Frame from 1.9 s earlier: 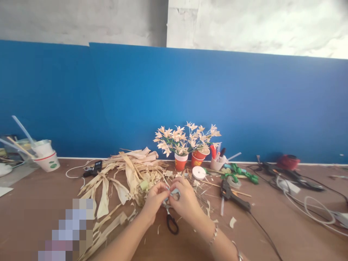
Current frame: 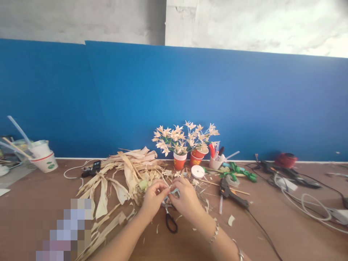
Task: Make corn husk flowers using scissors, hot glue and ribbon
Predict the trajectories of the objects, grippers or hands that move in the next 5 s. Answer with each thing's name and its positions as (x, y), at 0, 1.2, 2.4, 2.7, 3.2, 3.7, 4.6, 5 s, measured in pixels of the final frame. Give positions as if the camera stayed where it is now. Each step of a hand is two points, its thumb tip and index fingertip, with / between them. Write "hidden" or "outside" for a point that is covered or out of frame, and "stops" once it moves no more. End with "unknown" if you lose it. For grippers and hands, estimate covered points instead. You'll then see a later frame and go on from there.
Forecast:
small corn husk flower: (169, 189) (169, 188) (169, 200) (176, 180) (178, 179) (175, 180) (176, 182) (170, 183)
left hand: (169, 189)/(168, 193) (169, 189)/(166, 194) (168, 186)/(167, 189) (166, 182)/(165, 197) (172, 192)/(171, 192) stops
right hand: (172, 193)/(170, 192) (171, 192)/(170, 196) (173, 195)/(166, 193) (174, 185)/(173, 184) (173, 184)/(174, 183) (172, 186)/(176, 191) (172, 188)/(174, 193) (169, 192)/(169, 187)

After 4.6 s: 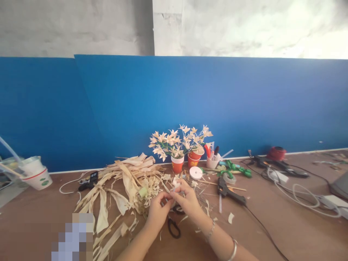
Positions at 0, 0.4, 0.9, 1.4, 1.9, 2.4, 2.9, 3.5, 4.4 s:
small corn husk flower: (176, 186) (169, 187) (188, 168) (181, 180) (176, 182) (174, 186) (172, 196) (170, 196) (163, 190)
light blue ribbon: (175, 203) (175, 194) (178, 194) (183, 202) stops
left hand: (174, 198)/(172, 202) (173, 197)/(171, 202) (172, 202)/(174, 198) (178, 212)/(179, 215) (177, 210)/(178, 216) (176, 208)/(177, 213) (170, 199)/(170, 204) (171, 198)/(167, 202) (167, 193)/(165, 197)
right hand: (172, 192)/(174, 198) (169, 196)/(169, 191) (184, 177)/(184, 179) (185, 184)/(182, 184) (178, 181)/(174, 182) (176, 183)/(178, 188) (175, 189)/(177, 195) (199, 200)/(195, 198) (197, 203)/(193, 199)

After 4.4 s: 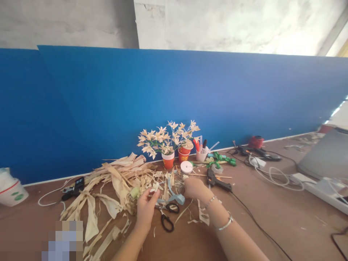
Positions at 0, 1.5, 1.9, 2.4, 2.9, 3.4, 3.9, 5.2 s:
left hand: (159, 190)/(158, 194) (153, 187)/(153, 186) (154, 187)/(153, 186) (155, 188)/(155, 187) (156, 189)/(156, 187) stops
right hand: (189, 195)/(186, 192) (163, 195)/(158, 197) (163, 195)/(159, 198) (162, 194)/(160, 198) (163, 194)/(160, 199) (158, 192)/(158, 196) (159, 193)/(158, 196) (160, 195)/(159, 199)

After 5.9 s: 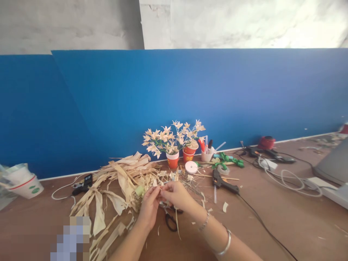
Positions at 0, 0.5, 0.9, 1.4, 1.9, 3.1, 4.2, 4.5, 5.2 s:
right hand: (161, 191)/(162, 196) (165, 189)/(163, 194) (164, 191)/(163, 196) (165, 194)/(164, 205) (166, 198)/(166, 208) (166, 198)/(166, 207) (164, 197)/(165, 206) (162, 194)/(162, 205) (158, 194)/(158, 200)

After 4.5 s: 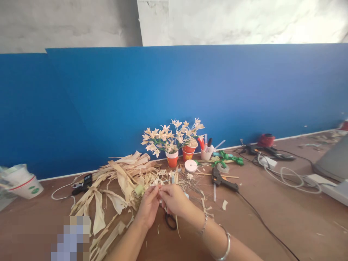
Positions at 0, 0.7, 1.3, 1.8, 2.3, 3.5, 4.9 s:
black hot glue gun: (220, 181) (220, 181) (220, 181) (218, 177) (218, 172) (174, 184) (174, 184)
right hand: (161, 193)/(162, 203) (158, 193)/(158, 199) (157, 194)/(157, 200) (219, 176)/(216, 174) (222, 177)/(219, 171) (175, 186)/(176, 188) (176, 187)/(178, 189)

